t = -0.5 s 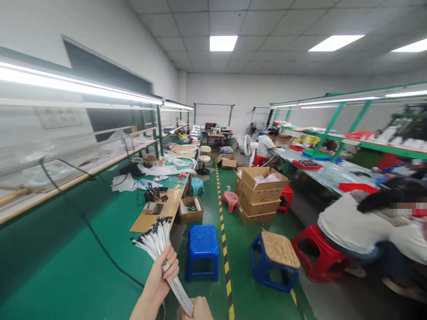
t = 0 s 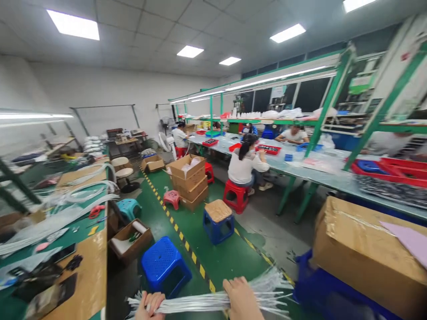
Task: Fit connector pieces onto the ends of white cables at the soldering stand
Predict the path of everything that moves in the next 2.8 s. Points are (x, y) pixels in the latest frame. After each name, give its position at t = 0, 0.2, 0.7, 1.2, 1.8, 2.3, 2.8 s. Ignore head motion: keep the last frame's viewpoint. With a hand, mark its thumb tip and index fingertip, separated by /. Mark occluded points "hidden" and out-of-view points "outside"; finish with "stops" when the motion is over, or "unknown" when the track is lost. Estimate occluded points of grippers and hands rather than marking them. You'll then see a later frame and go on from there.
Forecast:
white cable bundle with black connectors: (204, 302) (200, 278) (192, 264) outside outside outside hidden
left hand: (152, 285)/(142, 314) (158, 272)/(149, 293) outside outside unknown

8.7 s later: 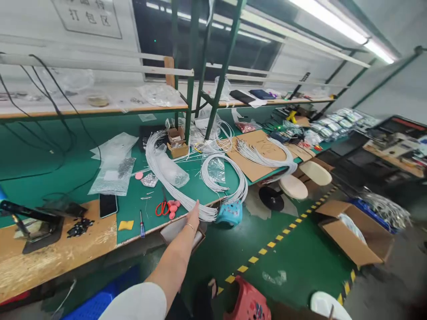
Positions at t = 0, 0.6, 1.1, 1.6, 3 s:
white cable bundle with metal tips: (165, 182) (168, 185) (171, 187) (175, 182) (168, 158)

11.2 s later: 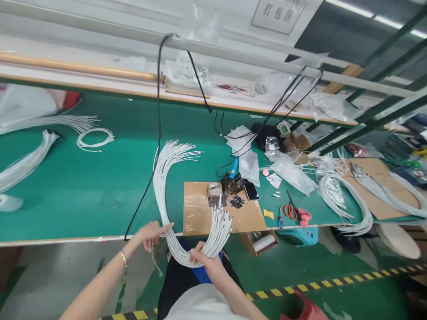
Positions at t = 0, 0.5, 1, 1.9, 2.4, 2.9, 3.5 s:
white cable bundle with metal tips: (166, 227) (157, 219) (153, 200) (148, 193) (153, 185) (154, 193) (155, 198)
left hand: (177, 223)/(163, 237) (169, 220)/(165, 229) (193, 252)/(200, 239) (203, 229)/(197, 227) (212, 221)/(205, 222) (212, 220)/(205, 217) (240, 231)/(244, 236)
right hand: (193, 251)/(198, 263) (212, 235)/(210, 241) (211, 227)/(207, 234) (233, 205)/(227, 197) (237, 208)/(231, 200) (241, 210)/(237, 203) (236, 212)/(234, 203)

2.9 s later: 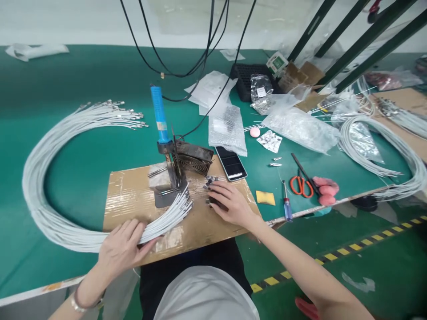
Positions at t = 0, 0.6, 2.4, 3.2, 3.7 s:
white cable bundle with metal tips: (39, 209) (44, 218) stops
handful of small black connector pieces: (211, 190) (211, 200) (220, 243) (240, 219) (252, 151)
clear plastic bag of black parts: (228, 129) (228, 129) (228, 129) (224, 129) (229, 120)
left hand: (158, 235)/(146, 232) (219, 236)/(226, 242) (219, 228)/(227, 220) (249, 210)/(261, 220) (276, 133)/(279, 128)
right hand: (211, 205)/(204, 194) (204, 209)/(201, 194) (240, 256)/(230, 248) (235, 143)/(234, 136) (259, 103)/(254, 111)

